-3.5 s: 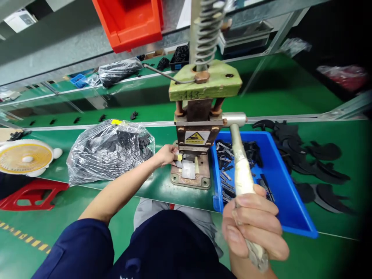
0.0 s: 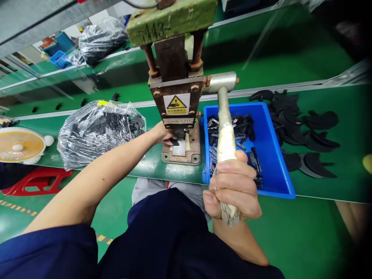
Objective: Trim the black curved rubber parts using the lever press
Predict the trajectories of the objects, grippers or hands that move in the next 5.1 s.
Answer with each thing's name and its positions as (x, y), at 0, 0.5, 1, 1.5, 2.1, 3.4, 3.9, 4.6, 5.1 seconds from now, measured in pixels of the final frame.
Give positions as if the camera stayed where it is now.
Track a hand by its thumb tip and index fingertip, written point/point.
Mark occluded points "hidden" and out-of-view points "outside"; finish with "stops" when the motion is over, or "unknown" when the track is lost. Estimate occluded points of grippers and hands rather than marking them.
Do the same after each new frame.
tape-wrapped press lever: (226, 147) (226, 146) (254, 143) hidden hidden hidden hidden hidden hidden
black curved rubber part: (174, 141) (171, 140) (167, 140) (146, 149) (133, 175) (133, 105) (124, 99) (105, 88) (105, 88)
small black plastic strip: hidden hidden hidden hidden hidden hidden hidden (191, 153) (173, 166)
left hand: (175, 138)/(178, 133) (171, 135)/(169, 133) (175, 139)/(167, 134) (157, 151)/(154, 145) (138, 172)/(142, 177) (140, 110)/(139, 111) unknown

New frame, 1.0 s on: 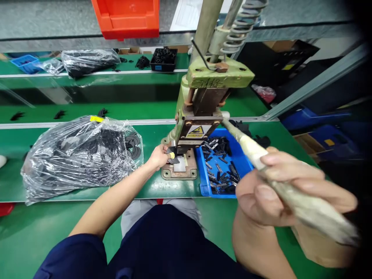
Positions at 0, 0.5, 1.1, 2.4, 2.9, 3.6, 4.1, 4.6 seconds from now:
tape-wrapped press lever: (264, 161) (321, 136) stops
black curved rubber part: (173, 158) (165, 168) (173, 194) (142, 125) (138, 120) (130, 111) stops
small black plastic strip: hidden hidden hidden hidden hidden (200, 169) (187, 182) (185, 186)
left hand: (176, 156)/(169, 152) (168, 169)/(163, 163) (160, 192)/(168, 197) (141, 129)/(140, 130) unknown
right hand: (259, 181)/(305, 185) (184, 166)/(180, 169) (178, 189)/(171, 185) (211, 164)/(210, 162) unknown

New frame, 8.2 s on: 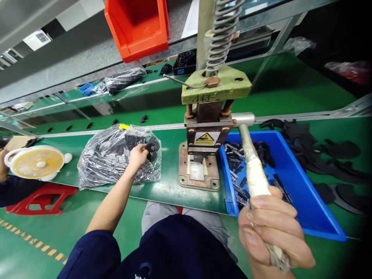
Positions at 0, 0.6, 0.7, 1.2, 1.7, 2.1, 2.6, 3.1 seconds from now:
black curved rubber part: (149, 149) (185, 160) stops
left hand: (148, 152)/(150, 148) (192, 159)/(184, 156) (194, 159)/(187, 157) (192, 160)/(185, 159) (190, 161)/(188, 156) (190, 160)/(184, 158) (152, 158)/(152, 156) (153, 160)/(156, 159)

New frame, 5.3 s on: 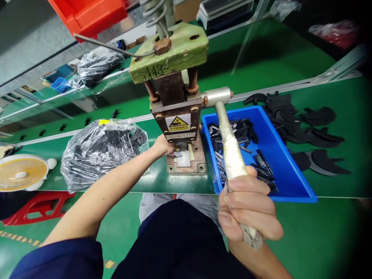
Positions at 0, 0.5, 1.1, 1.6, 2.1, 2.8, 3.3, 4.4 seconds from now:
tape-wrapped press lever: (232, 158) (232, 160) hidden (276, 121) stops
black curved rubber part: hidden hidden (170, 152) (165, 170) (167, 179) (169, 172) (169, 180) (166, 179)
right hand: (216, 209)/(235, 221) (218, 207)/(227, 216) unknown

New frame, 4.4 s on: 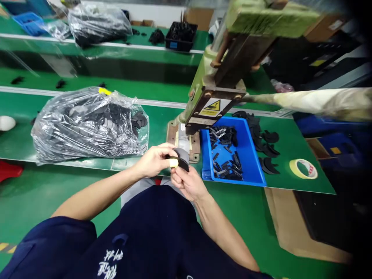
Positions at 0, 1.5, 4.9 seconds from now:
black curved rubber part: (181, 159) (179, 158) (134, 88)
left hand: (181, 167)/(177, 167) (165, 161)/(176, 158) (174, 147)/(177, 143)
right hand: (177, 171)/(173, 176) (184, 163)/(181, 159) (210, 159)/(208, 155)

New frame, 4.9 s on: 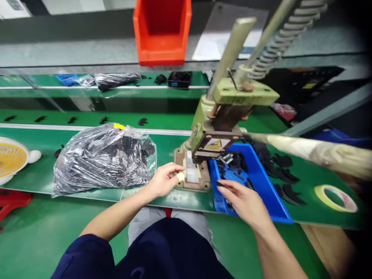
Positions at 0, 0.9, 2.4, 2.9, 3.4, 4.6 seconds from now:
tape-wrapped press lever: (308, 150) (308, 150) (308, 150) (277, 165) (250, 177) hidden
small black plastic strip: hidden (192, 205) (189, 163) (192, 163) (190, 164) hidden
left hand: (183, 176)/(184, 172) (186, 207)/(188, 206) (186, 164)/(187, 165) (187, 167)/(190, 167) (184, 169)/(191, 168) (165, 168)/(168, 167)
right hand: (220, 188)/(217, 183) (195, 208)/(194, 204) (243, 185)/(237, 187) unknown

